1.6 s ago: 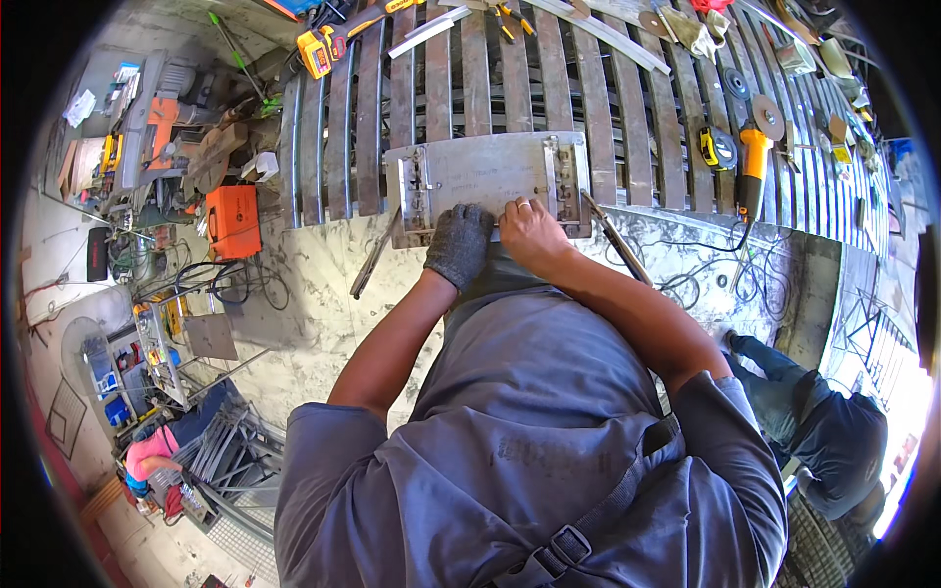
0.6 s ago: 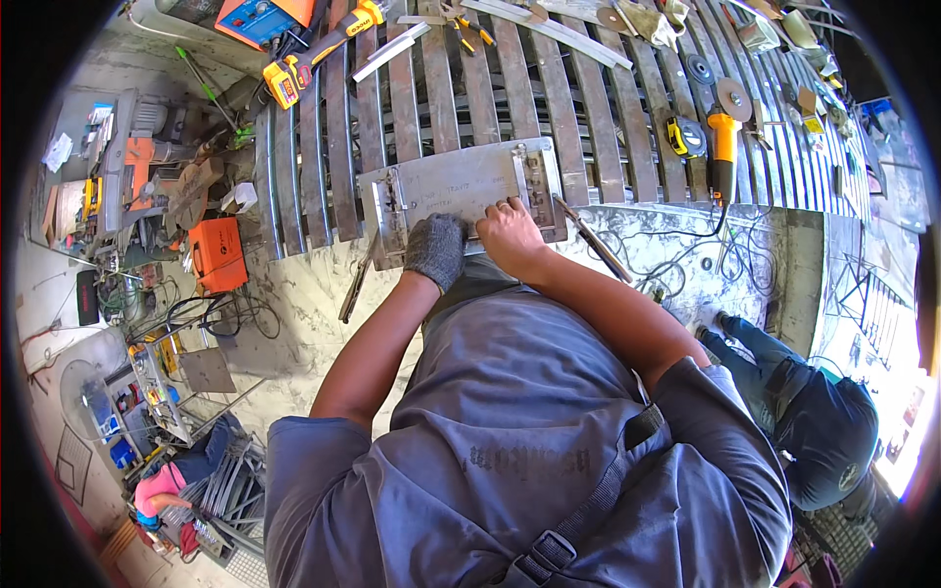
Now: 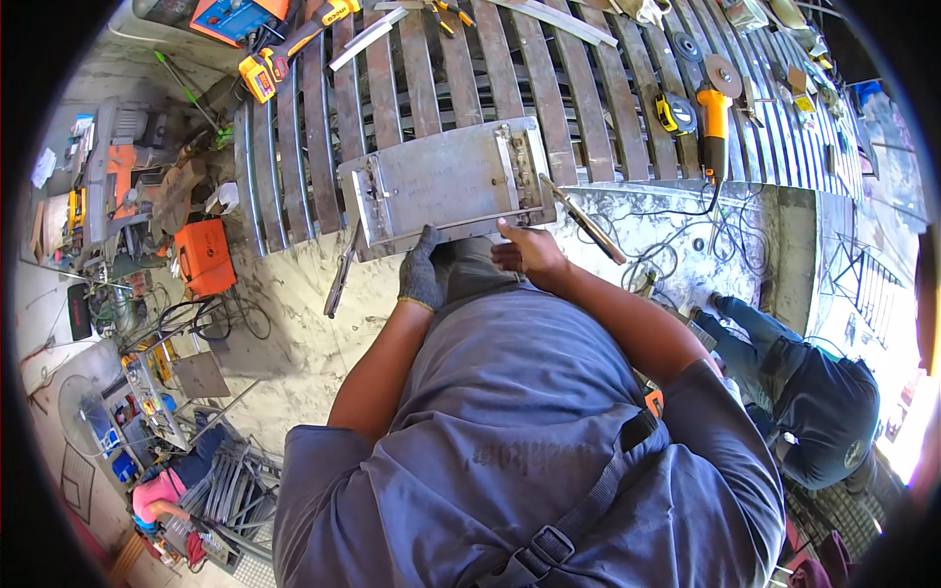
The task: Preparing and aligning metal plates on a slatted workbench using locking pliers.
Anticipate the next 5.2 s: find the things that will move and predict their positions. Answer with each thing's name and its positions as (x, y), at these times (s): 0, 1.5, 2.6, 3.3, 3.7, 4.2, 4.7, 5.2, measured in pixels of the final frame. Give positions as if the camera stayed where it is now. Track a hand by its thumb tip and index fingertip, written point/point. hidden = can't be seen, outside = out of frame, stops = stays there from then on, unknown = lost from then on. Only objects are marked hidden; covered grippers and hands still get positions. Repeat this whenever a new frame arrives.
thin metal rod: (457, 223) (443, 208) (502, 198) (495, 196) (500, 198) (446, 225) (462, 223) (444, 132)
left hand: (432, 227)/(444, 226) (396, 330)/(384, 342) (395, 234)/(396, 224) (398, 231)/(405, 217) (459, 227)/(458, 206) (445, 222)/(445, 217) (471, 229)/(457, 224) (416, 151)/(409, 147)
right hand: (498, 225)/(497, 246) (601, 280)/(608, 287) (540, 369)/(547, 376) (524, 397)/(531, 402) (551, 329)/(560, 325) (472, 221)/(475, 212) (481, 220)/(482, 216) (522, 196)/(528, 165)

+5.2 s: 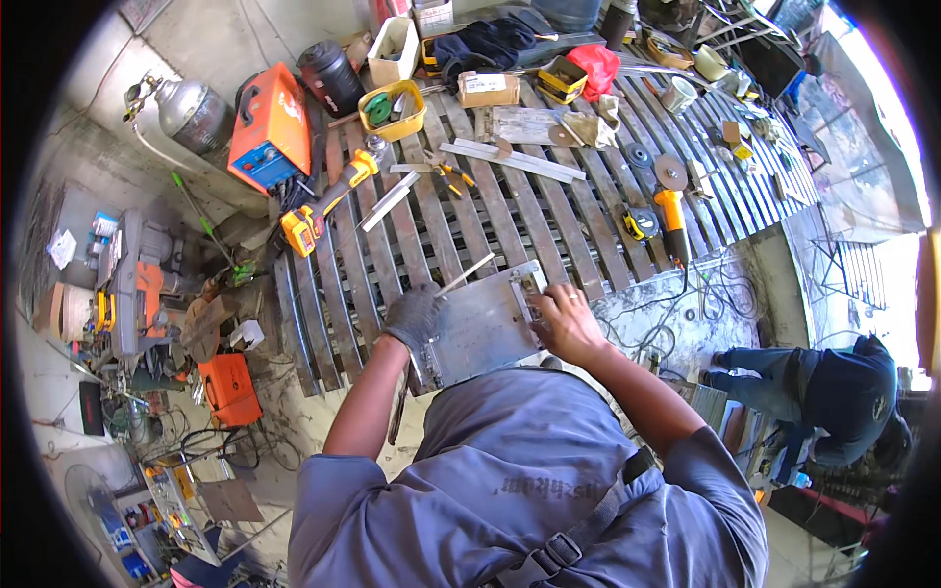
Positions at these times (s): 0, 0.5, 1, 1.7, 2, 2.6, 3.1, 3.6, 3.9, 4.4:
thin metal rod: (460, 279) (433, 225) (444, 214) (423, 228) stops
left hand: (443, 300)/(436, 296) (416, 243)/(415, 232) (434, 230)/(424, 216) (597, 302)/(603, 279) (616, 277)/(615, 244) (618, 208)/(619, 177) (699, 244)/(707, 224) (688, 193)/(675, 169) (699, 251)/(696, 239) (658, 399)/(647, 390)
right hand: (537, 327)/(538, 302) (642, 419)/(662, 404) (604, 473)/(617, 468) (671, 428)/(676, 425) (672, 338)/(677, 323) (707, 315)/(711, 302) (759, 230)/(772, 221) (761, 193)/(767, 182) (751, 175)/(760, 167) (638, 238)/(655, 213)

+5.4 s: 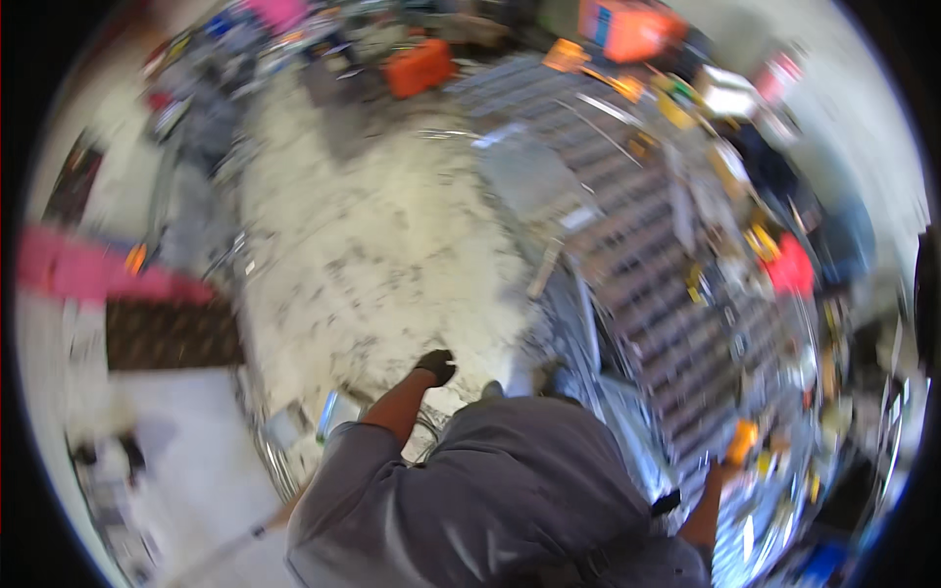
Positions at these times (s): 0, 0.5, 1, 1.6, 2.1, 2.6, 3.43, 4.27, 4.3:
left hand: (454, 367)/(450, 358) (447, 395)/(440, 394) (380, 362)/(379, 364) (380, 419)/(385, 427) (357, 384)/(362, 386) (320, 427)/(329, 430) (271, 385)/(285, 388) (310, 404)/(314, 404) (304, 409)/(308, 410)
right hand: (706, 446)/(728, 450) (735, 327)/(754, 325) (739, 240)/(759, 239) (372, 169)/(362, 159) (280, 257)/(279, 254) (257, 282)/(257, 278) (225, 343)/(226, 345) (230, 304)/(234, 305) (231, 300)/(235, 300)

